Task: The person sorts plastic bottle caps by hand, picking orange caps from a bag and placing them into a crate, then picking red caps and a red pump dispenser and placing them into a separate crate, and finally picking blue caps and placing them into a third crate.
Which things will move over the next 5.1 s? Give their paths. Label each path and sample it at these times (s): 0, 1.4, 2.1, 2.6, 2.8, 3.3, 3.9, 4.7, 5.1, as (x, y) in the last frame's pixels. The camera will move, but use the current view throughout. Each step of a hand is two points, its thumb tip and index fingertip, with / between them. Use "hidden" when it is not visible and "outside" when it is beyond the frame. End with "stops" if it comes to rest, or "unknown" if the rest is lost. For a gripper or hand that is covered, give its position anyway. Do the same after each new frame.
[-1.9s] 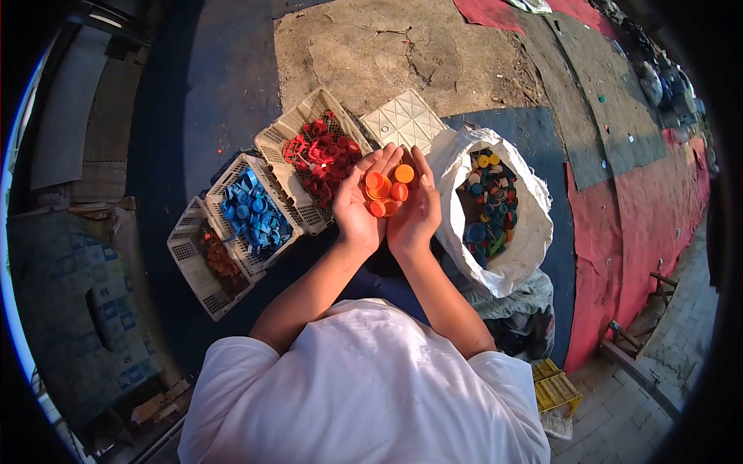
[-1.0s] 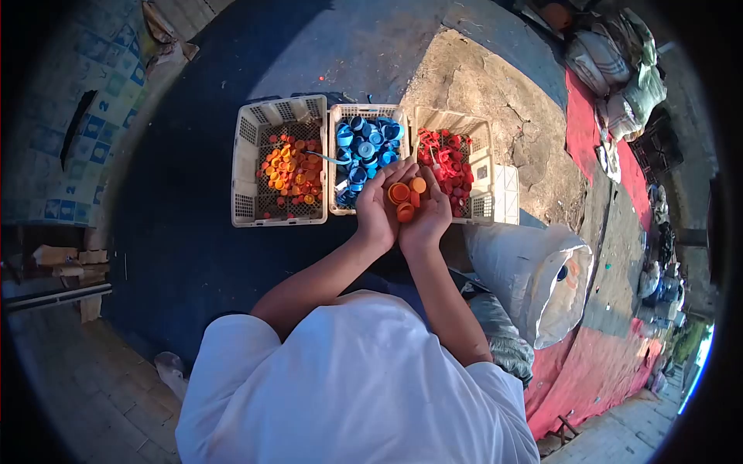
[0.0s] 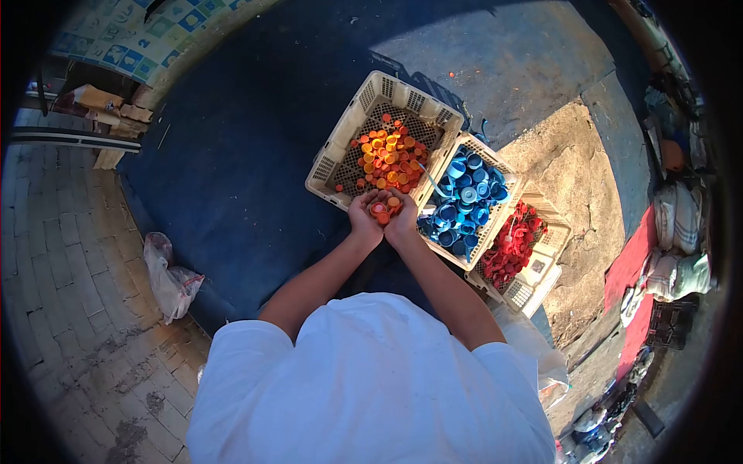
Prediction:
left hand: (364, 195)/(375, 192) (323, 159)/(339, 158) (426, 191)/(438, 204) (488, 280)/(490, 292) (517, 309)/(515, 318) (530, 363)/(525, 371) (548, 391)/(542, 398) (551, 402)/(540, 407) (557, 397)/(545, 403)
right hand: (399, 191)/(391, 186) (366, 172)/(359, 170) (459, 246)/(456, 234) (487, 342)/(489, 333) (494, 371)/(497, 365) (491, 417)/(495, 410) (495, 423)/(496, 420) (502, 395)/(507, 395) (499, 395)/(505, 391)

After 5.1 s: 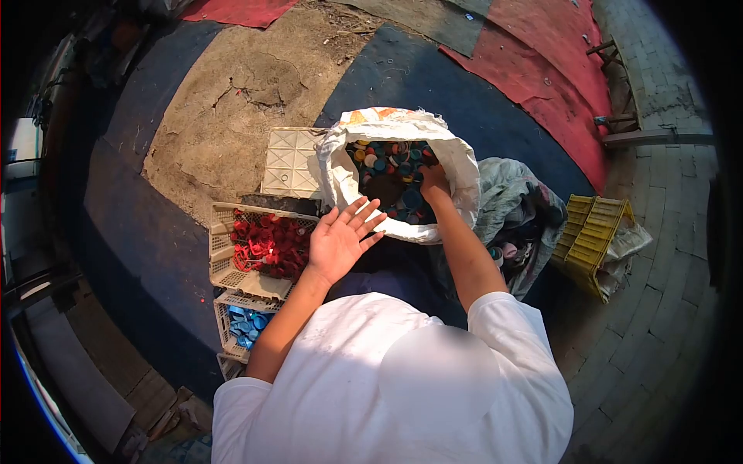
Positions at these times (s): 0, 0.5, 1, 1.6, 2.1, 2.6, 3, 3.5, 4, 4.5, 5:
handful of teal-blue bottle caps: hidden hidden (407, 197) (387, 208) (376, 211) (373, 213) (372, 214) (373, 223) (374, 219) (368, 213) (381, 200)
left hand: (336, 208)/(367, 198) (338, 198)/(365, 191) (381, 172)/(404, 172) (369, 179)/(392, 173) (367, 184)/(391, 176) (364, 187)/(388, 184) (364, 192)/(382, 191) (366, 201)/(380, 206) (367, 196)/(383, 200) (360, 192)/(378, 193) (375, 181)/(386, 185)
right hand: (427, 182)/(420, 170) (426, 178)/(427, 169) (415, 196)/(414, 186) (393, 211)/(388, 193) (401, 202)/(399, 185) (438, 193)/(438, 184) (415, 176)/(418, 166) (413, 175)/(416, 168) (402, 174)/(403, 169) (403, 170)/(407, 166) (395, 209)/(395, 198)

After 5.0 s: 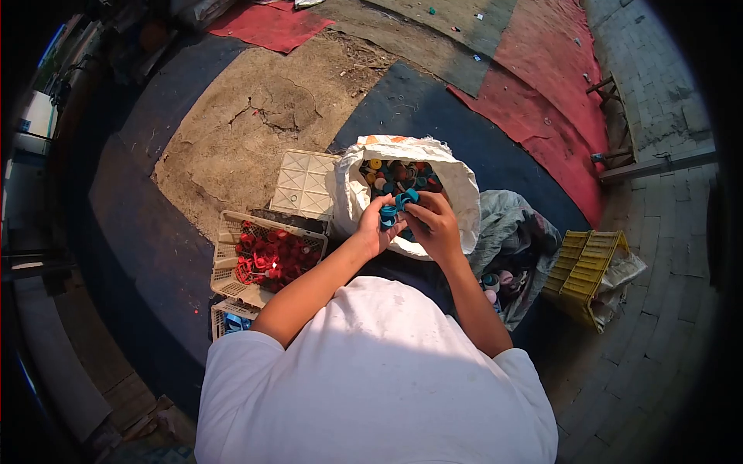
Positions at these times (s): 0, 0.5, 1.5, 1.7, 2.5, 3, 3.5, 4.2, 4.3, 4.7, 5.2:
handful of teal-blue bottle caps: (391, 212) (386, 214) (387, 210) (383, 215) (365, 230) (371, 217) (392, 210) (409, 209) (409, 209) (403, 206) (407, 197)
left hand: (387, 195)/(397, 200) (387, 193)/(403, 195) (384, 193)/(399, 190) (380, 198)/(394, 194) (358, 214)/(376, 210) (364, 198)/(382, 195) (391, 194)/(402, 192) (419, 193)/(425, 189) (420, 194)/(426, 189) (411, 189)/(416, 184) (406, 177)/(419, 176)
right hand: (406, 216)/(406, 206) (391, 237)/(386, 226) (433, 197)/(432, 193) (412, 189)/(411, 185) (373, 170)/(377, 152) (421, 176)/(414, 177) (439, 192)/(430, 189) (437, 193)/(433, 192) (436, 191)/(432, 191) (444, 186)/(442, 187) (407, 203)/(415, 186)

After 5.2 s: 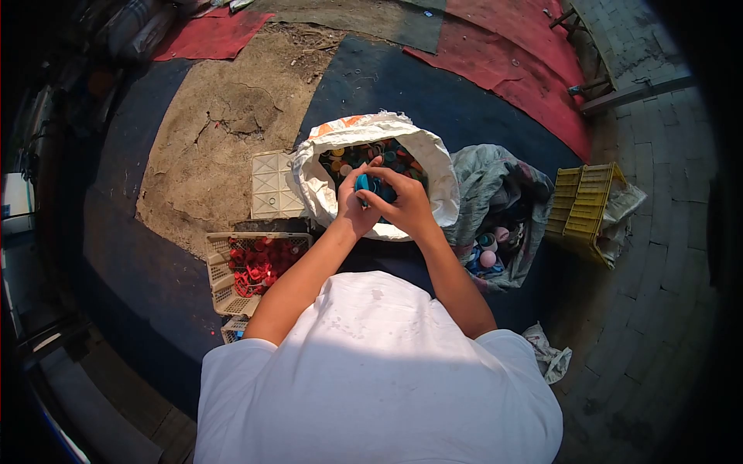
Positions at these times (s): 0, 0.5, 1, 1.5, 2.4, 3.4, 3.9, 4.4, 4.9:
handful of teal-blue bottle caps: (366, 187) (359, 194) (366, 190) (372, 195) (382, 206) (362, 238) (308, 358) (308, 407) (277, 395)
left hand: (362, 163)/(376, 159) (354, 167)/(366, 162) (354, 166)/(366, 157) (360, 173)/(372, 160) (375, 178)/(371, 153) (319, 237)/(336, 214) (281, 369)/(281, 353) (301, 418)/(295, 411) (271, 408)/(267, 401)
right hand: (364, 196)/(369, 174) (368, 192)/(373, 171) (371, 190)/(374, 170) (409, 169)/(385, 156) (409, 180)/(402, 159) (383, 218)/(367, 192) (312, 344)/(292, 328) (299, 398)/(291, 395) (264, 385)/(262, 382)

